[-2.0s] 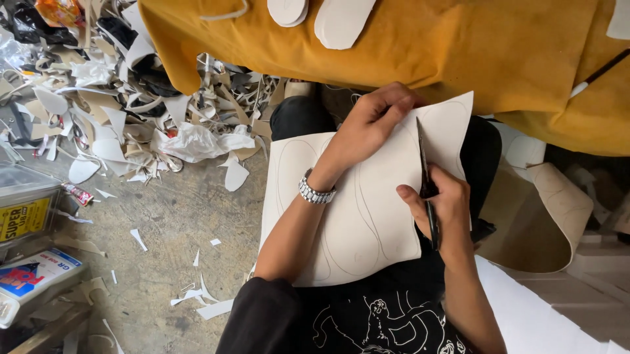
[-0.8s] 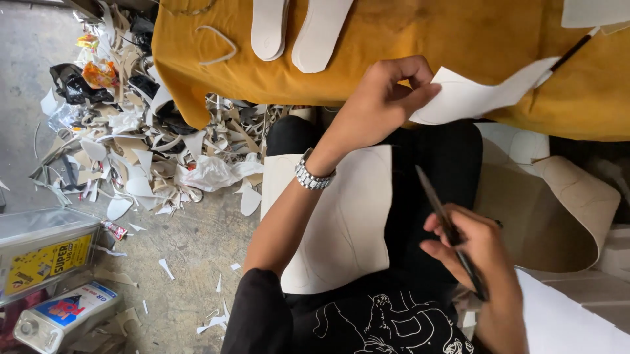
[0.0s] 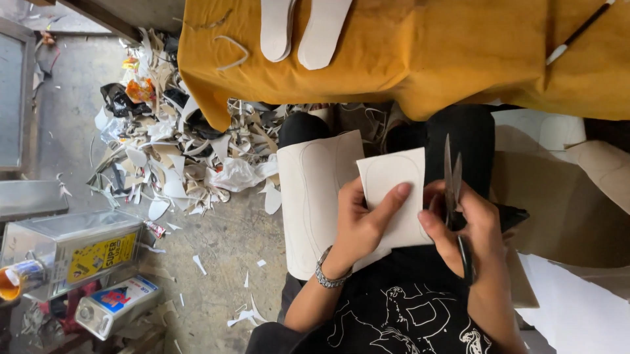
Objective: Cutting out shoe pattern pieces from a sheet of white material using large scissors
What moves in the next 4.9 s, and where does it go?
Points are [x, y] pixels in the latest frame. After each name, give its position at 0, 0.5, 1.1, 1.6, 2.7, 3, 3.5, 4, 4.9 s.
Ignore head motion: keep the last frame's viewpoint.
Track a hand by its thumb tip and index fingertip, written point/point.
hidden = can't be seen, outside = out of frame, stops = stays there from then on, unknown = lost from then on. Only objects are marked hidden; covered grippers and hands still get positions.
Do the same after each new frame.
large black scissors: [455, 211] [426, 233] [431, 233] [430, 237] [446, 249] [456, 231] [421, 234] [426, 240] [426, 246]
white insole pattern piece: [396, 195] [380, 205] [383, 211] [387, 221] [383, 231] [369, 248] [356, 211] [348, 228] [339, 227]
left hand: [414, 179]/[400, 193] [393, 191]/[380, 208] [396, 206]/[394, 214] [397, 213]/[389, 233] [397, 234]/[406, 229] [315, 233]/[344, 235] [379, 205]/[403, 226] [389, 216]/[413, 247] [393, 220]/[401, 242]
right hand: [419, 206]/[426, 196] [387, 252]/[413, 234] [389, 253]/[432, 244] [394, 265]/[432, 247] [403, 280]/[434, 249] [417, 255]/[440, 225] [384, 258]/[411, 232] [392, 274]/[422, 249] [390, 284]/[415, 247]

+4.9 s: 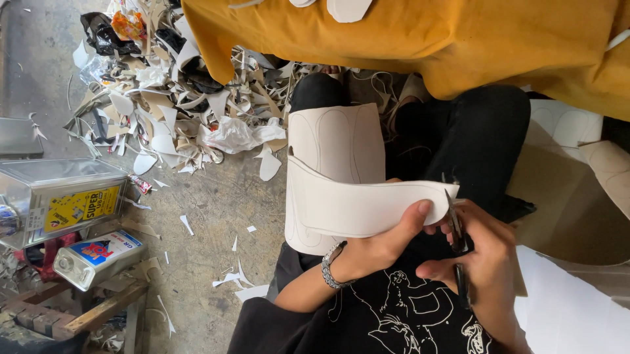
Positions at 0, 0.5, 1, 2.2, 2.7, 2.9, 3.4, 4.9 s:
large black scissors: [458, 236] [461, 242] [459, 241] [457, 249] [455, 252] [457, 252] [461, 256] [441, 257]
white insole pattern piece: [366, 206] [359, 199] [358, 189] [324, 161] [329, 168] [340, 170] [347, 174] [359, 177]
left hand: [432, 206]/[434, 230] [426, 214]/[411, 220] [422, 214]/[415, 221] [387, 196]/[385, 212] [395, 201]/[375, 231] [395, 199]/[373, 232] [403, 206]/[392, 230] [399, 195]/[392, 195]
right hand: [416, 273]/[440, 235] [419, 276]/[440, 234] [418, 273]/[447, 237] [411, 277]/[451, 248] [409, 277]/[473, 260] [407, 277]/[467, 262] [407, 270]/[480, 264] [398, 267]/[440, 254]

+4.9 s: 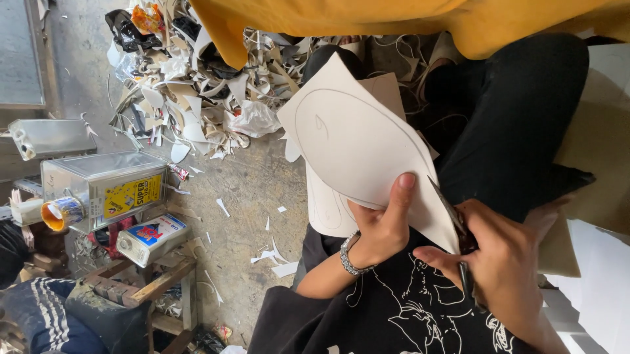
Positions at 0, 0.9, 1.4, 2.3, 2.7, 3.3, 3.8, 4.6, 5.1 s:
large black scissors: [464, 239] [471, 240] [474, 237] [477, 235] [480, 235] [476, 232] stops
white insole pattern piece: [366, 157] [382, 157] [398, 154] [399, 162] [403, 163] [402, 173] [412, 180] [413, 190] [417, 198]
left hand: [410, 174]/[404, 174] [426, 184]/[413, 203] [431, 192]/[431, 189] [418, 178]/[398, 206] [425, 187]/[389, 218] [427, 193]/[414, 205] [431, 194]/[408, 211] [430, 200]/[399, 226] [428, 200]/[421, 206]
right hand: [414, 251]/[464, 235] [421, 253]/[463, 229] [426, 251]/[466, 228] [429, 252]/[480, 237] [428, 245]/[481, 231] [425, 249]/[482, 226] [429, 255]/[481, 232] [427, 251]/[491, 238] [427, 265]/[485, 235]

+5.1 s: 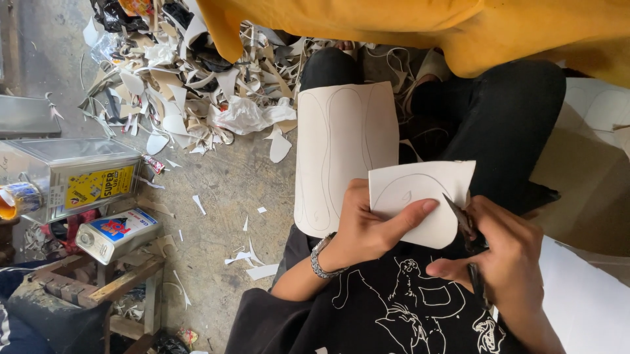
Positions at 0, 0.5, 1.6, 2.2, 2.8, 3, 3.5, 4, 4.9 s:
large black scissors: [471, 238] [475, 238] [475, 239] [478, 239] [470, 218] [457, 207] [452, 209] [456, 218] [461, 220]
white insole pattern piece: [420, 202] [426, 206] [422, 212] [418, 218] [391, 222] [381, 202] [374, 183] [370, 198] [370, 195]
left hand: [433, 204]/[423, 210] [438, 209]/[405, 229] [436, 214]/[426, 217] [438, 222]/[440, 219] [346, 212]/[397, 206] [381, 242]/[420, 218] [417, 175]/[432, 218] [423, 201]/[426, 225] [440, 195]/[446, 233]
right hand: [425, 268]/[478, 241] [430, 269]/[476, 232] [427, 270]/[458, 197] [431, 278]/[476, 221] [426, 252]/[458, 186] [416, 239]/[453, 162] [412, 234]/[446, 168] [411, 254]/[440, 215] [430, 261]/[440, 214]

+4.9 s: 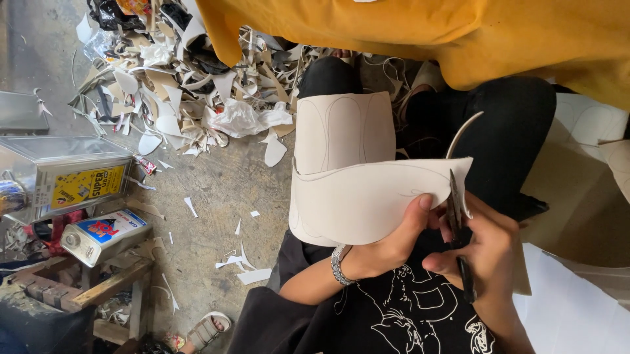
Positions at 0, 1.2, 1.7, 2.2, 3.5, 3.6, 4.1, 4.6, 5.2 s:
large black scissors: [458, 228] [464, 238] [469, 243] [468, 243] [471, 247] [471, 247] [476, 245] [468, 244] [471, 243]
white insole pattern piece: [369, 202] [367, 201] [367, 194] [366, 179] [374, 177] [375, 175] [378, 172] [350, 160] [355, 161]
left hand: [439, 203]/[443, 240] [443, 218]/[447, 235] [413, 215]/[430, 207] [427, 210]/[423, 221] [437, 222]/[427, 235] [437, 223]/[428, 231] [434, 230]/[420, 230] [405, 193]/[386, 222] [407, 198]/[398, 218]
right hand: [428, 267]/[436, 221] [439, 286]/[449, 234] [440, 287]/[449, 233] [427, 277]/[453, 238] [446, 294]/[434, 230] [447, 291]/[438, 232] [442, 286]/[450, 215] [421, 271]/[455, 230] [423, 276]/[448, 217]

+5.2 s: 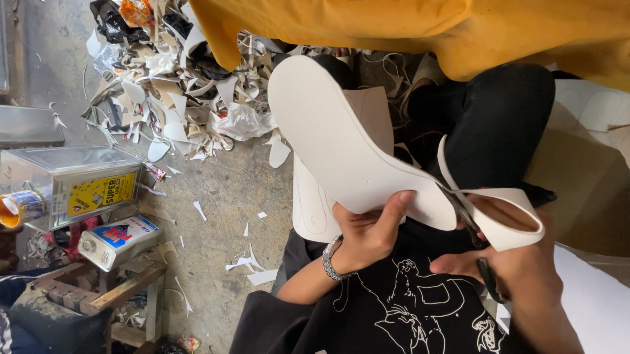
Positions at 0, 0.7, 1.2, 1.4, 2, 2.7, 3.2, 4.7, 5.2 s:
large black scissors: [475, 236] [480, 236] [477, 235] [475, 235] [481, 240] [473, 247] [470, 246] [460, 247] [448, 258]
white insole pattern piece: [352, 157] [381, 164] [377, 155] [381, 158] [400, 166] [388, 169] [390, 175] [395, 165] [404, 185]
left hand: [406, 192]/[398, 213] [407, 195]/[386, 224] [415, 198]/[384, 229] [420, 199]/[391, 231] [402, 205]/[388, 218] [403, 198]/[392, 224] [408, 202]/[403, 221] [398, 202]/[379, 223] [399, 206]/[392, 215]
right hand: [428, 270]/[451, 211] [426, 273]/[469, 227] [427, 270]/[469, 228] [427, 277]/[462, 220] [430, 276]/[472, 235] [419, 279]/[468, 234] [414, 272]/[463, 233] [419, 275]/[448, 241] [441, 290]/[436, 257]

